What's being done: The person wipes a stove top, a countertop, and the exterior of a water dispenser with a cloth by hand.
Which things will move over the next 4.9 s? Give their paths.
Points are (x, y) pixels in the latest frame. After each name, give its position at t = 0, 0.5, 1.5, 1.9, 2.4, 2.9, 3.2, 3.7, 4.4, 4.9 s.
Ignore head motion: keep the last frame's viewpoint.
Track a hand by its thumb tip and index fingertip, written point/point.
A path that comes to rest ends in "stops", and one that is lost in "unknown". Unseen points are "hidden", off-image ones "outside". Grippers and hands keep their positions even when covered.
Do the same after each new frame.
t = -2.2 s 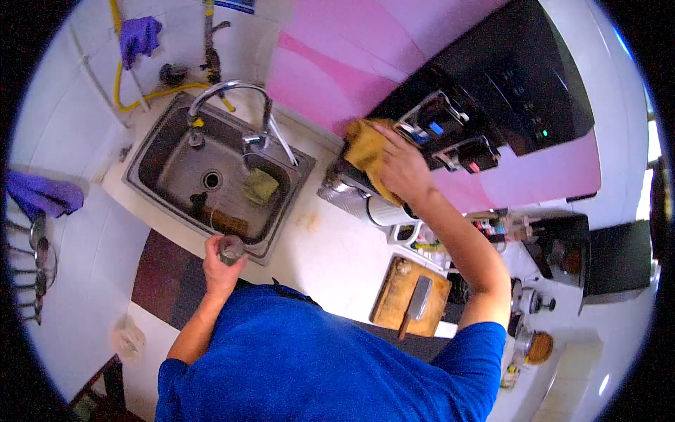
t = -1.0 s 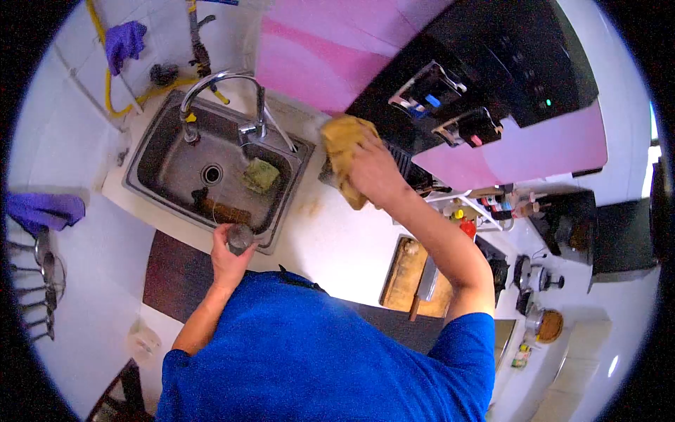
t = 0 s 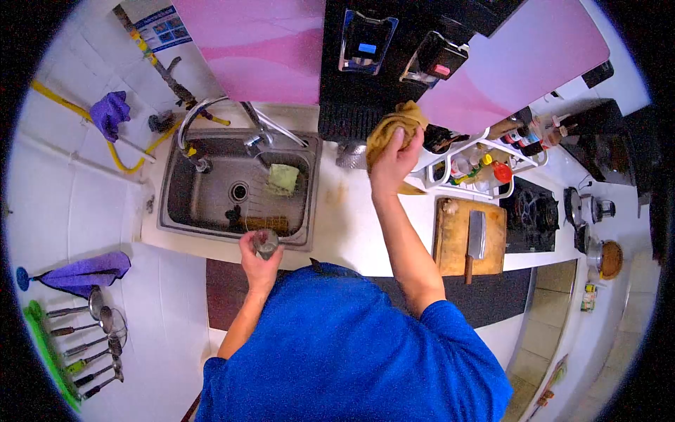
yellow-brown cleaning cloth: (392, 129) (377, 222) (426, 189) (415, 94) (389, 89) (330, 64) (422, 99) (366, 89) (430, 109) (448, 103)
small clear glass cup: (265, 244) (269, 232) (276, 242) (257, 253) (257, 252) (266, 248) (268, 247) (271, 248) (283, 234) (279, 241)
left hand: (281, 247)/(256, 233) (286, 237)/(264, 219) (291, 246)/(267, 231) (271, 255)/(244, 244) (270, 255)/(244, 244) (279, 251)/(253, 238) (281, 251)/(254, 238) (283, 252)/(257, 239) (296, 241)/(272, 223) (295, 246)/(269, 228)
right hand: (402, 131)/(413, 121) (395, 202)/(384, 197) (455, 181)/(453, 169) (396, 106)/(399, 78) (398, 100)/(375, 76) (349, 92)/(316, 68) (402, 101)/(392, 76) (379, 99)/(355, 78) (427, 113)/(418, 101) (435, 103)/(432, 84)

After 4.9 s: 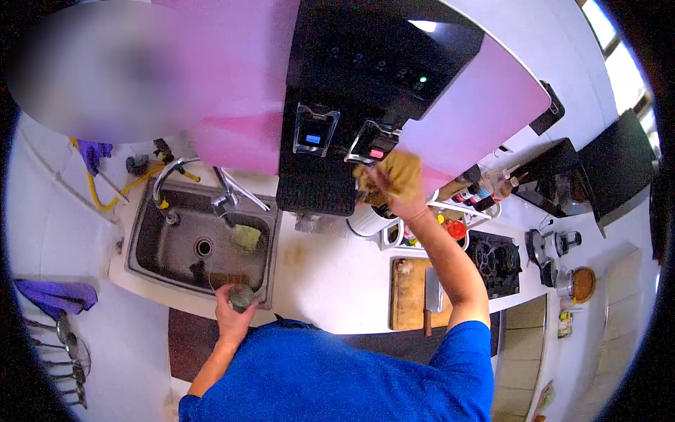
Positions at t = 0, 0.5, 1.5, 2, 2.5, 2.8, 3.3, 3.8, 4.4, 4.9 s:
yellow-brown cleaning cloth: (392, 175) (390, 182) outside (511, 39) outside outside outside outside outside outside
small clear glass cup: (241, 298) (279, 217) (308, 187) stops
left hand: (255, 303)/(231, 285) (296, 236)/(271, 198) (321, 196)/(297, 161) (130, 105)/(124, 79) (165, 0)/outside (159, 1)/outside (155, 3)/outside (165, 5)/outside stops
right hand: (381, 176)/(378, 159) (385, 188)/(381, 172) outside (519, 48)/(510, 47) outside outside outside outside outside outside

